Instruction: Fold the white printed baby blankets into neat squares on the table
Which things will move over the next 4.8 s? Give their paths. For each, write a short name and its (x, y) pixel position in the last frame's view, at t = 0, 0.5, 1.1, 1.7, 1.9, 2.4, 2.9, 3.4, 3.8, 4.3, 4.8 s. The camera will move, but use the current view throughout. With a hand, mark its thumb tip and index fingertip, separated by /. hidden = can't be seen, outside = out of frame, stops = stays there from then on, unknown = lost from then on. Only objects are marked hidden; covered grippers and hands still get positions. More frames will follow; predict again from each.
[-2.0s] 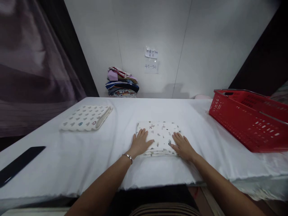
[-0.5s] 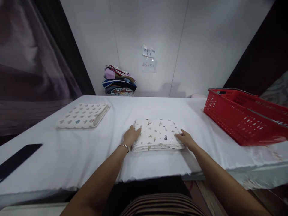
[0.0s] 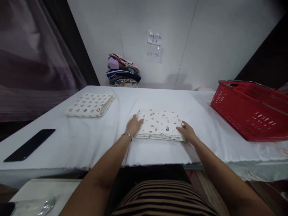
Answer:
left hand: (142, 119)/(136, 115) (138, 137)/(139, 132) (133, 135)/(137, 133) (148, 133)/(146, 126) (148, 133)/(145, 126) (142, 121)/(140, 120) (142, 117)/(136, 116) (143, 119)/(138, 115) (151, 131)/(151, 130) stops
right hand: (177, 127)/(181, 121) (172, 139)/(169, 135) (172, 141)/(169, 137) (174, 142)/(169, 137) (171, 139)/(168, 131) (175, 123)/(176, 118) (173, 118)/(178, 112) (182, 121)/(180, 121) (180, 129)/(181, 133) (181, 130)/(184, 132) (179, 133)/(183, 135)

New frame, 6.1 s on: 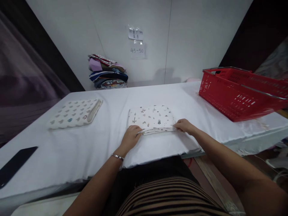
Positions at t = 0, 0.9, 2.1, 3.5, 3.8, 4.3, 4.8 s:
left hand: (141, 133)/(143, 131) (129, 137)/(132, 134) (131, 133)/(133, 133) (135, 134)/(136, 135) (133, 136)/(135, 135) (129, 136)/(129, 135) (128, 135)/(131, 134)
right hand: (174, 126)/(177, 128) (175, 126)/(178, 128) (147, 130)/(145, 131) (148, 131)/(145, 133) (147, 132)/(144, 132) (142, 133)/(140, 132) (133, 134)/(131, 134)

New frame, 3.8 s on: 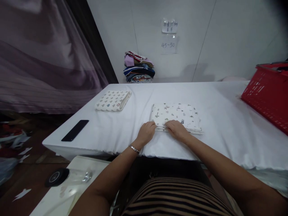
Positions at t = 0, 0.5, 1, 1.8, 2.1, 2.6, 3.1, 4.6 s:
left hand: (154, 128)/(156, 128) (150, 128)/(151, 126) (149, 126)/(152, 126) (151, 129)/(153, 126) (153, 128)/(155, 125) (158, 128)/(160, 127) (158, 129)/(160, 129) (165, 131)/(168, 128)
right hand: (168, 128)/(165, 127) (163, 127)/(160, 126) (154, 126)/(152, 126) (158, 129)/(155, 128) (183, 130)/(178, 128) (184, 130)/(179, 126) (185, 131)/(179, 129) (199, 132)/(194, 128)

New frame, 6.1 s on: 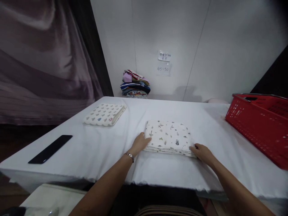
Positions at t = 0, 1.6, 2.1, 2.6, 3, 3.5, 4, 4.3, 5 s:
white baby blanket with small animal print: (168, 137) (166, 139) (180, 133) (177, 134) (177, 133) (176, 135) stops
left hand: (149, 138)/(146, 135) (147, 134)/(142, 132) (166, 116)/(160, 111) (166, 122)/(161, 114) (154, 134)/(153, 138) (157, 144)/(155, 144) (157, 143)/(156, 144) (157, 143)/(156, 144) (157, 146)/(156, 144)

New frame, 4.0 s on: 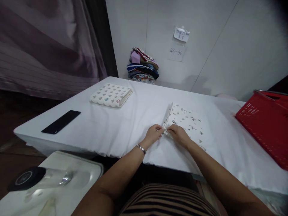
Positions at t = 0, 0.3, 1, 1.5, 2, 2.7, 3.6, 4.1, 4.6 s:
left hand: (164, 130)/(163, 130) (164, 130)/(162, 130) (164, 132)/(163, 130) (163, 130)/(163, 130) (162, 131)/(162, 128) (162, 131)/(162, 126) (164, 129)/(162, 131) (164, 129)/(162, 129) (164, 127)/(163, 122)
right hand: (169, 130)/(167, 133) (171, 127)/(168, 128) (168, 129)/(166, 130) (167, 132)/(165, 132) (165, 131)/(164, 132) (166, 131)/(164, 131) (171, 128)/(169, 125) (169, 130)/(167, 126) (168, 131)/(166, 126)

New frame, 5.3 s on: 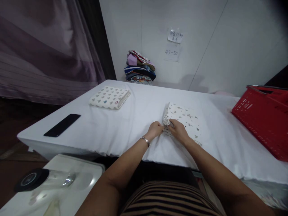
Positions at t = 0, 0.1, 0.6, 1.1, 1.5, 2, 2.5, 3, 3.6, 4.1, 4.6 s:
white baby blanket with small animal print: (182, 123) (182, 123) (182, 122) (182, 122) (182, 121) (183, 121) (183, 123) (183, 123) (184, 121) (188, 126) (187, 128)
left hand: (164, 128)/(162, 128) (165, 128)/(162, 126) (163, 125)/(162, 120) (164, 130)/(162, 130) (167, 131)/(162, 130) (166, 128)/(165, 128) (167, 120)/(164, 121) (168, 122)/(163, 121) (173, 116)/(169, 115) (176, 136)/(172, 132) (179, 143)/(177, 140)
right hand: (170, 126)/(167, 123) (170, 126)/(167, 123) (166, 130)/(165, 122) (173, 125)/(169, 120) (175, 125)/(170, 119) (176, 125)/(171, 120) (170, 127)/(167, 124) (171, 130)/(165, 125) (193, 142)/(191, 132) (210, 147)/(206, 138) (189, 138)/(185, 130)

